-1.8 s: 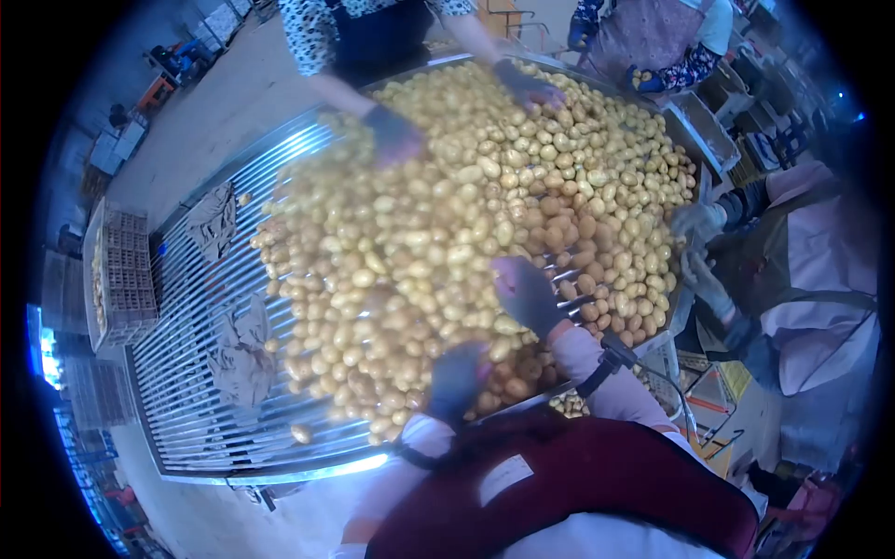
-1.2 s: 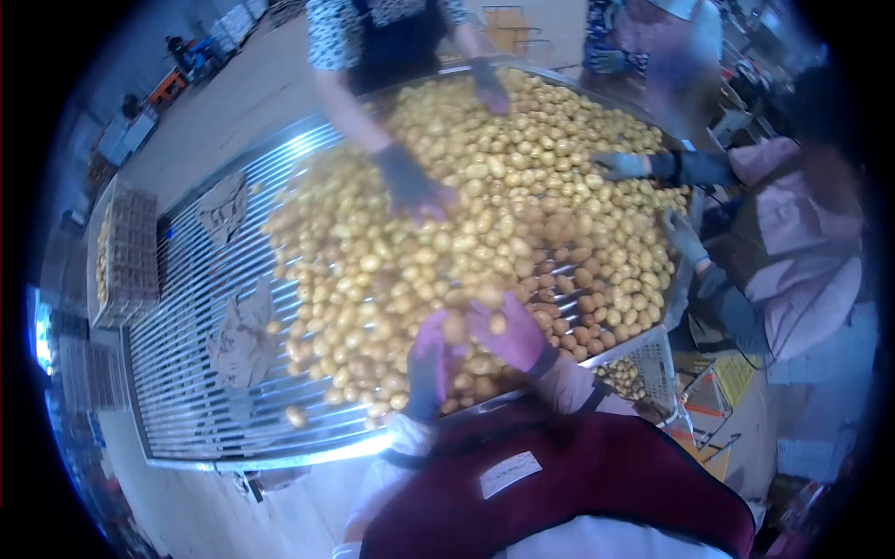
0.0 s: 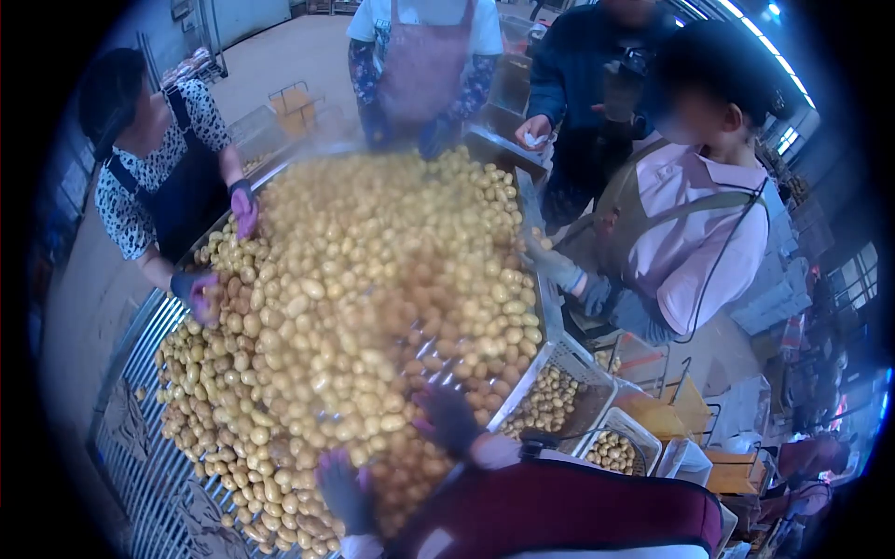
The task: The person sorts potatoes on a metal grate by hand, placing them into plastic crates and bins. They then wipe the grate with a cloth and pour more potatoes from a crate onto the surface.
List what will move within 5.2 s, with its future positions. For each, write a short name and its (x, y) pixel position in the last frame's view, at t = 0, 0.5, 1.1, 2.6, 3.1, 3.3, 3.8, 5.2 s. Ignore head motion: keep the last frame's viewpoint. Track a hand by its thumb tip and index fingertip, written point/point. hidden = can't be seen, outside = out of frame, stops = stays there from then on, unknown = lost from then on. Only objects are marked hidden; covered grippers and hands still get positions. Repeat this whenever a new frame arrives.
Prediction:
handful of potatoes: hidden hidden hidden hidden hidden (425, 360) (416, 436) hidden
left hand: (365, 471)/(344, 452) (364, 465)/(347, 451) (363, 468)/(343, 449) (381, 458)/(376, 434) (292, 447)/(280, 433) (286, 439)/(276, 427) (397, 450)/(371, 420) (451, 451)/(449, 407)
right hand: (416, 420)/(414, 397) (406, 411)/(410, 382) (430, 378)/(426, 364) (420, 380)/(420, 370) (417, 377)/(419, 365) (412, 368)/(413, 363) (418, 438)/(394, 421) (426, 453)/(416, 456)

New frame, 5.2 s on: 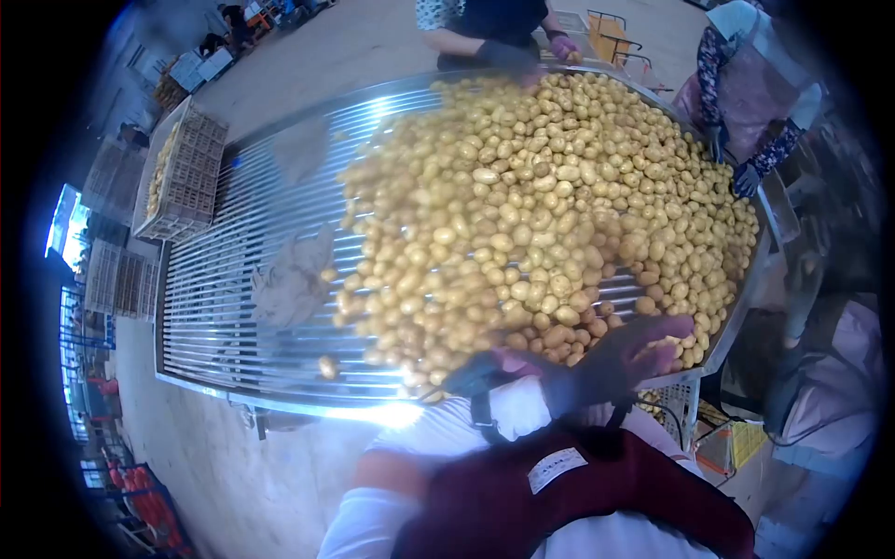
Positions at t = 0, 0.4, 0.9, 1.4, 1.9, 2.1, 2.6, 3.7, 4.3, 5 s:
handful of potatoes: hidden hidden hidden hidden (634, 281) (575, 269) hidden (633, 358) hidden hidden
left hand: (669, 353)/(683, 323) (615, 318)/(650, 312) (433, 334)/(425, 308) (438, 310)/(429, 292) (517, 323)/(518, 296) (529, 335)/(519, 305) (519, 320)/(497, 290) (602, 361)/(614, 318) (483, 323)/(483, 303) (520, 360)/(522, 351)
right hand: (588, 357)/(574, 354) (566, 329)/(554, 322) (551, 300)/(550, 285) (468, 369)/(468, 360) (619, 281)/(625, 272) (564, 270)/(566, 249) (512, 261)/(513, 258) (655, 351)/(640, 336) (664, 497)/(666, 496) (569, 313)/(571, 291)

